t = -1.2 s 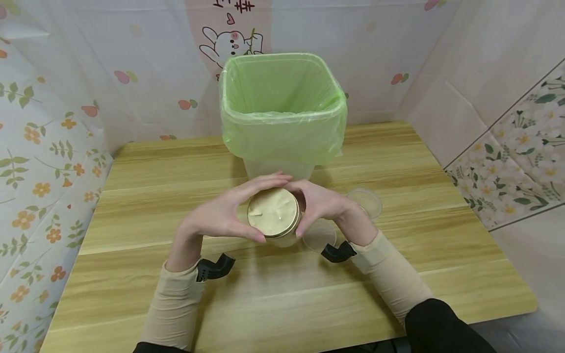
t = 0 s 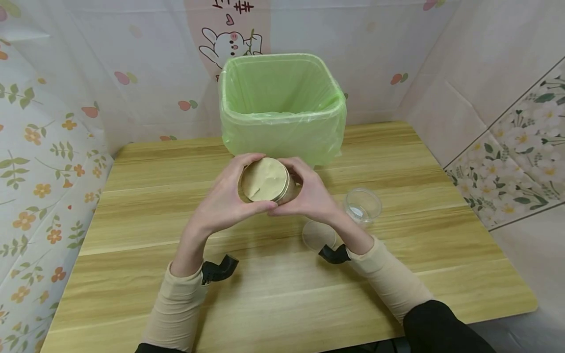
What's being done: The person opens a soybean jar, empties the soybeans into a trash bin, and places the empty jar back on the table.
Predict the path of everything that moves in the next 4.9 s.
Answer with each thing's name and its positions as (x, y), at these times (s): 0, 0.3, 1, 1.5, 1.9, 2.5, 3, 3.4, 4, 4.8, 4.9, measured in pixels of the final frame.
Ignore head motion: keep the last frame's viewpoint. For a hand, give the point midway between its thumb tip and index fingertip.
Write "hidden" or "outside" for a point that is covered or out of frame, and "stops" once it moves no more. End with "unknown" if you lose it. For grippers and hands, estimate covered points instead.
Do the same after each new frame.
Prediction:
gold jar lid: (265, 180) (262, 176) (249, 187) (239, 209) (233, 225) (234, 238) stops
clear plastic soybean jar: (286, 190) (285, 187) (287, 190) (308, 188) (329, 185) (377, 144) (391, 105) (390, 82) (377, 66) (345, 44) (342, 43)
left hand: (273, 182) (269, 177) (257, 189) (245, 210) (238, 225) (238, 240) (239, 244) (237, 228) (230, 191) (230, 125) (231, 121)
right hand: (273, 189) (270, 188) (289, 191) (314, 189) (334, 184) (379, 143) (394, 104) (393, 80) (381, 60) (349, 37) (346, 35)

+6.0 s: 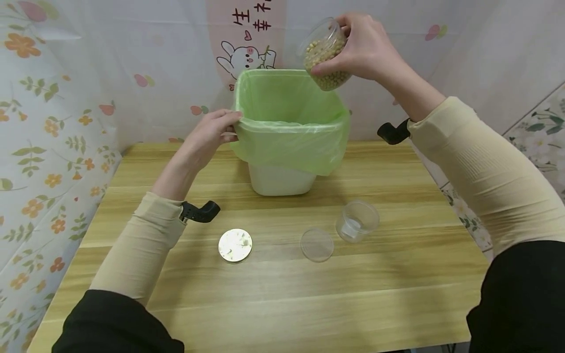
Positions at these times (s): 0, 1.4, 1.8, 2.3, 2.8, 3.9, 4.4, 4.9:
clear plastic soybean jar: (328, 55) (314, 62) (314, 62) (314, 62) (316, 62) stops
right hand: (327, 45) (315, 57) (315, 58) (314, 58) (315, 59) (318, 60) stops

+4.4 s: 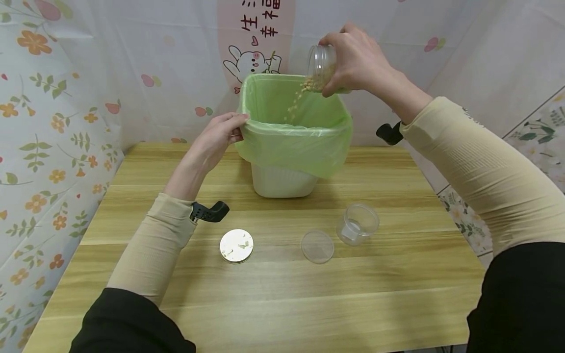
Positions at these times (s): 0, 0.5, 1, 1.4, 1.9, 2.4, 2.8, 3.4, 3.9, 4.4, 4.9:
clear plastic soybean jar: (327, 69) (327, 69) (327, 70) (327, 70) (327, 70) (323, 70) (319, 72) (310, 72) (300, 78) (326, 61) (357, 69)
right hand: (326, 66) (326, 67) (327, 67) (327, 67) (327, 68) (325, 68) (320, 71) (316, 58) (304, 67) (326, 60) (355, 73)

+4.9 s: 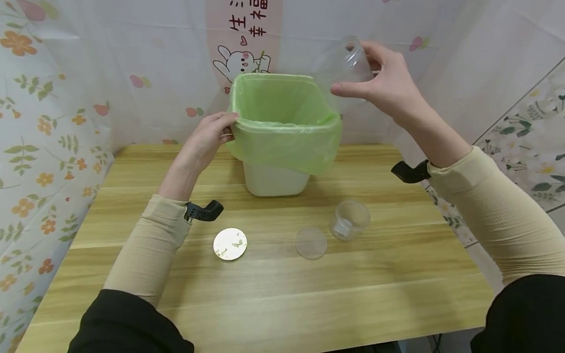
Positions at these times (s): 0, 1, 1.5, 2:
clear plastic soybean jar: (343, 68) (294, 183) (276, 216) (270, 228)
left hand: (242, 117) (239, 115) (232, 132) (231, 149)
right hand: (341, 71) (297, 181) (280, 216) (274, 227)

